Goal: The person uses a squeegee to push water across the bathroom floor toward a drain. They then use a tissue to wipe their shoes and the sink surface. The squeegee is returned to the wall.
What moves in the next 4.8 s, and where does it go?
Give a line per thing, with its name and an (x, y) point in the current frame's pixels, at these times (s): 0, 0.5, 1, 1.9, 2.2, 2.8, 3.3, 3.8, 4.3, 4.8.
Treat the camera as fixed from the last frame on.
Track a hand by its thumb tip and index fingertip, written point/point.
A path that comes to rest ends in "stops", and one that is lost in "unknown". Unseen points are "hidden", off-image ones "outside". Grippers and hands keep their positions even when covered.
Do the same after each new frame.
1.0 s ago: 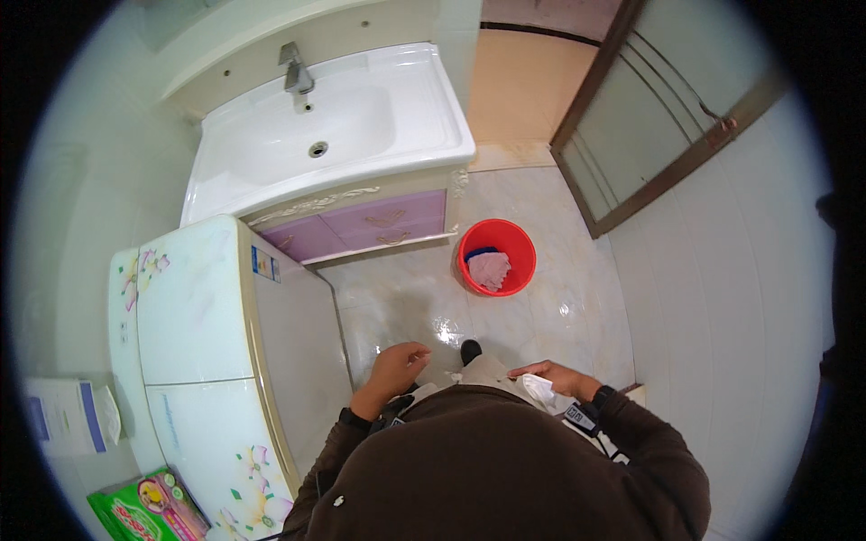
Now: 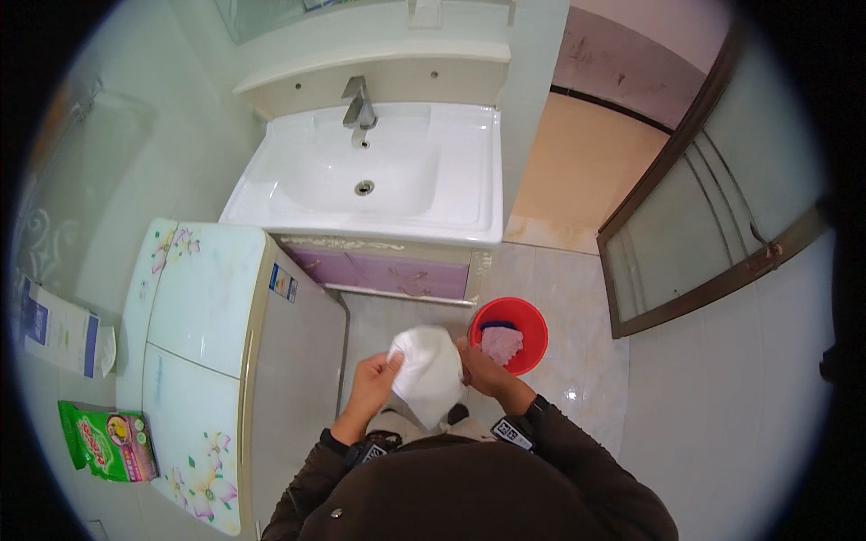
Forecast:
white tissue: (433, 360) (414, 274) (419, 266) (475, 231) (425, 230) (319, 212) (476, 232) (483, 181) (489, 142) (503, 260)
white tissue: (419, 381) (399, 295) (365, 260) (319, 273) (312, 281) (297, 286) (309, 265) (317, 270) (328, 281) (337, 270)
left hand: (400, 356)/(408, 365) (383, 278)/(402, 291) (352, 236)/(369, 241) (301, 264)/(304, 258) (294, 272)/(298, 270) (291, 285)/(294, 283) (297, 259)/(303, 256) (303, 267)/(307, 265) (317, 281)/(323, 280) (328, 260)/(335, 259)
right hand: (450, 344)/(434, 355) (413, 300)/(423, 271) (428, 246)/(425, 255) (464, 257)/(473, 227) (419, 256)/(417, 232) (311, 233)/(307, 214) (466, 260)/(470, 234) (483, 198)/(483, 175) (483, 156)/(493, 138) (500, 260)/(511, 271)

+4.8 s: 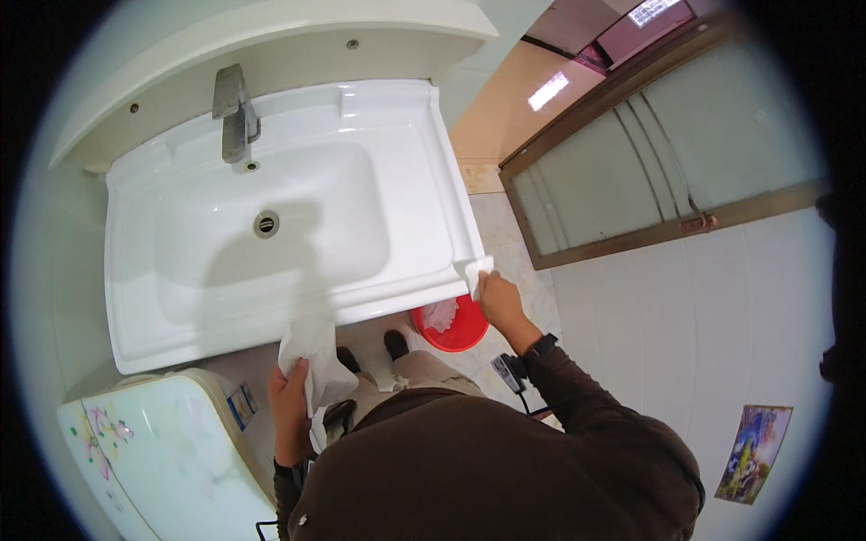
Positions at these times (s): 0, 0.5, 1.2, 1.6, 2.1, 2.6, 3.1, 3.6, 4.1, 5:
white tissue: (479, 273) (424, 233) (402, 119) (410, 85) (424, 88) (453, 102) (387, 94) (336, 93) (268, 123) (389, 82)
white tissue: (315, 365) (293, 367) (296, 365) (302, 345) (278, 352) (280, 359) (291, 348) (289, 351) (282, 362) (275, 355)
left hand: (300, 360)/(301, 349) (277, 367)/(278, 353) (278, 367)/(275, 355) (283, 339)/(280, 328) (252, 347)/(249, 334) (254, 357)/(254, 348) (266, 343)/(266, 335) (265, 350)/(265, 337) (254, 367)/(252, 352) (251, 365)/(249, 355)
right hand: (479, 277)/(487, 283) (414, 247)/(429, 219) (371, 138)/(390, 119) (402, 99)/(406, 81) (419, 100)/(423, 98) (445, 109)/(448, 108) (393, 106)/(392, 96) (345, 105)/(343, 102) (276, 131)/(273, 127) (386, 94)/(383, 91)

